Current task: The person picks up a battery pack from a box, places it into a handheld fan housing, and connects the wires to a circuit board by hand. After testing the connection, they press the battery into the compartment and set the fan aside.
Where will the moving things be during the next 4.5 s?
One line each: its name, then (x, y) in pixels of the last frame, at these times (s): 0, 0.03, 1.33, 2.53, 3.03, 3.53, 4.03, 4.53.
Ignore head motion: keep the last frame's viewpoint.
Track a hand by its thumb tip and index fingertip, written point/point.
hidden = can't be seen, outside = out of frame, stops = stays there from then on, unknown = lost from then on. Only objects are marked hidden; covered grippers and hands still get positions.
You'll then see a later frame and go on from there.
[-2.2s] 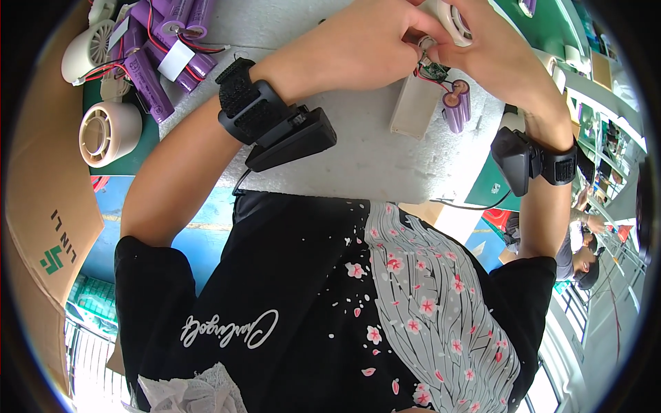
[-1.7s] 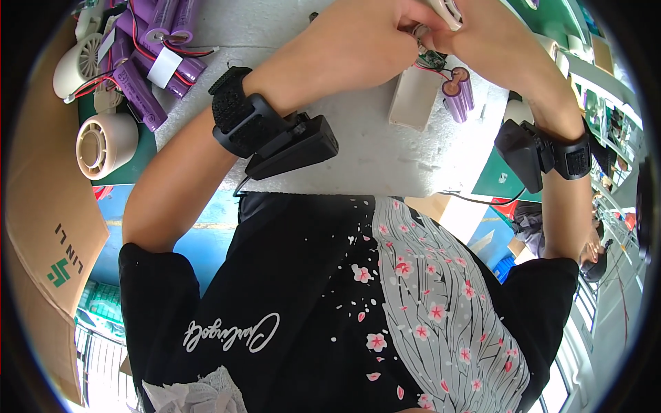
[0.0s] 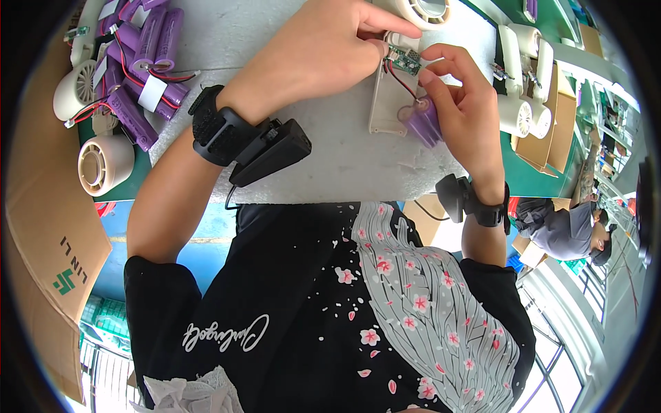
cream handheld fan housing: (399, 72) (399, 74) (403, 108) (405, 112) (406, 108) (404, 106) (411, 88) (412, 82)
purple two-cell battery pack: (423, 122) (424, 122) (433, 156) (438, 157) (445, 154) (443, 150) (437, 157) (433, 153)
small green circuit board: (404, 60) (404, 61) (408, 91) (409, 96) (414, 97) (413, 94) (419, 102) (421, 99)
left hand: (380, 43)/(414, 37) (380, 44)/(414, 38) (376, 84)/(407, 64) (376, 85)/(411, 72) (386, 92)/(419, 78) (388, 94)/(410, 71) (391, 122)/(424, 72) (415, 105)/(455, 61)
right hand: (420, 85)/(424, 62) (422, 84)/(424, 61) (426, 110)/(438, 72) (425, 106)/(425, 70) (426, 111)/(425, 70) (439, 115)/(445, 67) (427, 117)/(432, 85) (431, 109)/(425, 85)

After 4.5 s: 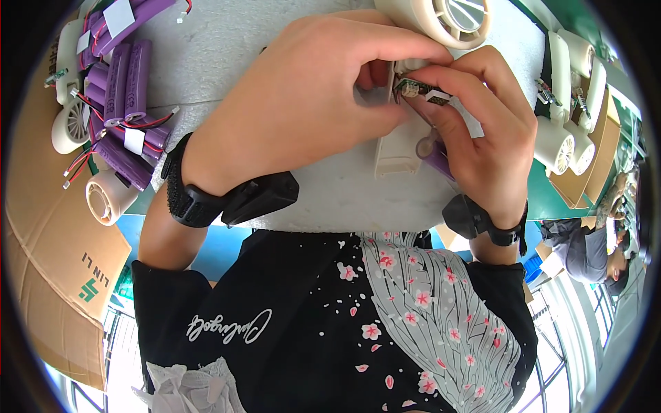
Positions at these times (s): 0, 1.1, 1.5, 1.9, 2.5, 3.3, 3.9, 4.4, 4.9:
cream handheld fan housing: (407, 74) (405, 76) (407, 71) (408, 72) (408, 79) (407, 86) (406, 85) (405, 82) (404, 90)
left hand: (411, 103)/(459, 46) (412, 96)/(476, 48) (395, 105)/(446, 61) (421, 107)/(458, 44) (392, 77)/(468, 63) (387, 78)/(460, 63) (395, 76)/(465, 70) (392, 63)/(457, 50) (403, 70)/(446, 56)

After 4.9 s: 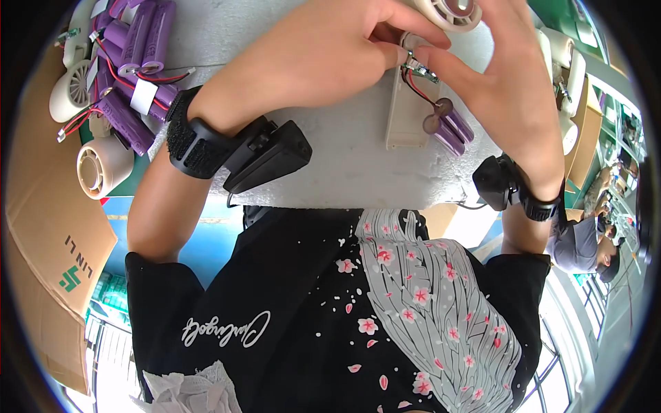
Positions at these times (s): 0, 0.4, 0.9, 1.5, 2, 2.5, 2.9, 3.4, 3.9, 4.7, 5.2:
cream handheld fan housing: (415, 70) (412, 69) (409, 71) (397, 70) (392, 73) (394, 64) (371, 76) (370, 67) (389, 49) (397, 50) (398, 53)
purple two-cell battery pack: (448, 126) (442, 122) (439, 124) (427, 115) (421, 114) (430, 105) (405, 100) (407, 105) (426, 110) (440, 116) (440, 117)
small green circuit board: (419, 68) (421, 65) (423, 68) (408, 62) (401, 60) (403, 56) (400, 55) (395, 55) (391, 54) (399, 60) (399, 62)
left hand: (414, 53)/(451, 46) (411, 52)/(446, 57) (412, 47)/(450, 53) (387, 45)/(421, 56) (380, 45)/(416, 58) (381, 41)/(396, 39) (361, 52)/(375, 52) (353, 45)/(373, 43) (363, 43)/(398, 36) (364, 54)/(410, 47) (366, 56)/(409, 48)
right hand: (438, 52)/outside (432, 45)/outside (425, 43)/outside (406, 36)/(391, 1) (400, 36)/(399, 14) (400, 39)/(391, 11) (365, 37)/(367, 20) (359, 31)/outside (418, 75)/(423, 39) (411, 79)/(417, 38) (413, 71)/(413, 39)

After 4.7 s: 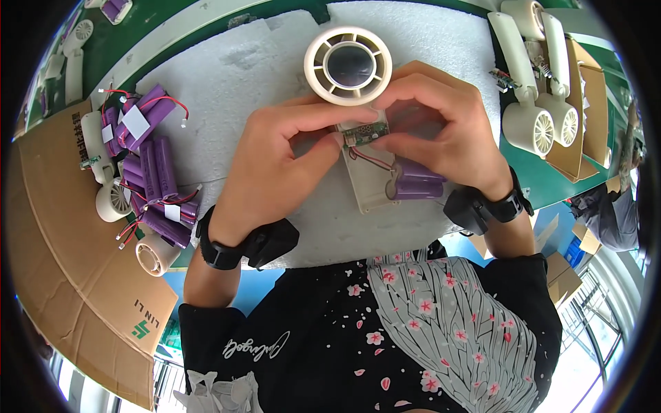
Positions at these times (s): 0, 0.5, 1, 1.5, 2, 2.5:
purple two-cell battery pack: (416, 180) (415, 183) (414, 185) (415, 184) (422, 168) (425, 130)
small green circuit board: (365, 132) (364, 136) (360, 144) (368, 137) (359, 131) (365, 119)
left hand: (327, 141)/(370, 116) (330, 142)/(370, 117) (329, 146)/(374, 128) (358, 139)/(375, 119) (352, 137)/(375, 118) (356, 132)/(378, 106)
right hand: (389, 140)/(376, 102) (383, 137)/(373, 104) (390, 143)/(373, 108) (389, 142)/(374, 106) (421, 186)/(405, 141) (436, 134)/(437, 114)

